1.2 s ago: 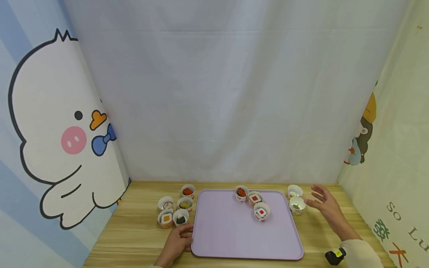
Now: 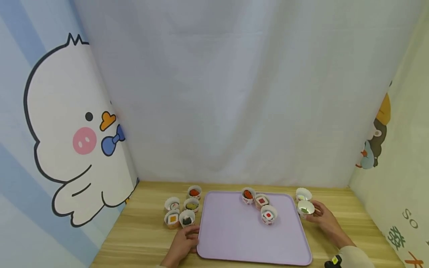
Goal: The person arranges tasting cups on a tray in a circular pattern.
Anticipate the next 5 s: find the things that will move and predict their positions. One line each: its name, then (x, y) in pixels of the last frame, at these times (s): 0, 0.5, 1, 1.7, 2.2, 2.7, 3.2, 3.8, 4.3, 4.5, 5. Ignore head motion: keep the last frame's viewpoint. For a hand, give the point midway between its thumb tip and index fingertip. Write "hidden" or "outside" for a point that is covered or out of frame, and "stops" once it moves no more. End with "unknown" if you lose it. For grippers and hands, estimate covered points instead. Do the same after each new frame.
white cup with dark green-topped sushi: (306, 209) (305, 210) (307, 211) (317, 207) (323, 204) (322, 204) (311, 211) (291, 222) (277, 227) (275, 228) (274, 231)
right hand: (299, 204) (298, 205) (296, 205) (307, 202) (312, 199) (310, 198) (300, 204) (282, 215) (269, 220) (267, 222) (267, 225)

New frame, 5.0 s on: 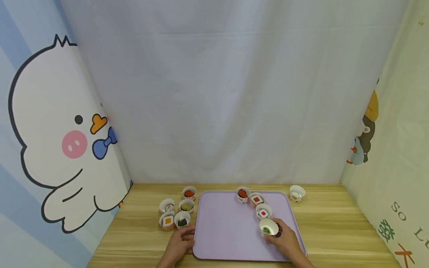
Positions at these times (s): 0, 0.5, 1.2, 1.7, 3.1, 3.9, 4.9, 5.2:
right hand: (262, 223) (261, 224) (264, 220) (270, 210) (293, 181) (294, 187) (288, 190) (288, 190)

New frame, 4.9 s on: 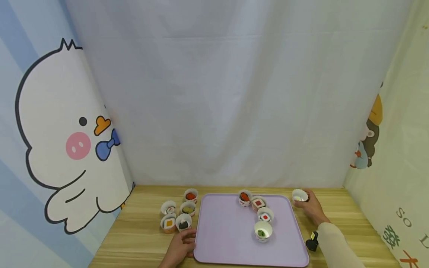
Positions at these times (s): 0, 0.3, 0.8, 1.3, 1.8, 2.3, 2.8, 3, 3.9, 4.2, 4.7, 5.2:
white cup with pale green-centered sushi: (300, 197) (299, 197) (300, 197) (303, 193) (306, 194) (306, 201) (294, 207) (288, 215) (268, 242) (265, 246) (262, 248) (260, 250)
right hand: (291, 193) (290, 193) (291, 193) (293, 189) (295, 190) (295, 195) (283, 200) (278, 208) (259, 234) (256, 237) (253, 241) (252, 243)

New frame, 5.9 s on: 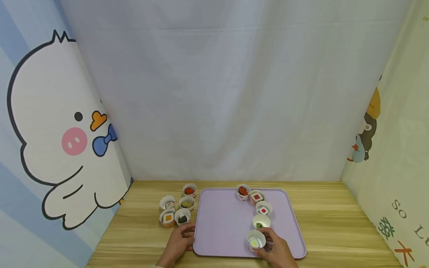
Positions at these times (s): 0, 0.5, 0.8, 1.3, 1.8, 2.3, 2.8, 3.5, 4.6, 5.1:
left hand: (195, 226) (195, 226) (195, 226) (195, 227) (195, 226) (194, 226) (194, 226) (194, 227) (190, 225) (175, 215)
right hand: (250, 235) (253, 233) (259, 228) (268, 218) (281, 210) (290, 210) (292, 216) stops

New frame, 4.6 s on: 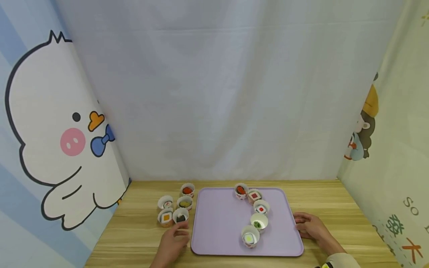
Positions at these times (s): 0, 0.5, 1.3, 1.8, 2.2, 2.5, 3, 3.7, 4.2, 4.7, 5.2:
cup with orange-centered square sushi: (166, 218) (166, 218) (166, 218) (166, 218) (165, 218) (166, 218) (164, 219) (159, 214) (181, 211) (201, 217) (216, 225)
left hand: (188, 224) (173, 215) (159, 215) (166, 213) (169, 210) (169, 209) (167, 210) (163, 206) (183, 205) (203, 210) (218, 220)

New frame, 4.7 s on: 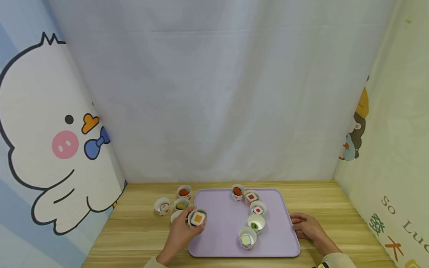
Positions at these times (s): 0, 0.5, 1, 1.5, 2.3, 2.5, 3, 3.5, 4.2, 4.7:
cup with orange-centered square sushi: (197, 219) (213, 227) (225, 234) (229, 234) stops
left hand: (200, 212) (214, 222) (225, 229) (229, 229) (226, 220) (223, 216) (209, 206) (187, 200) (160, 196) (158, 200)

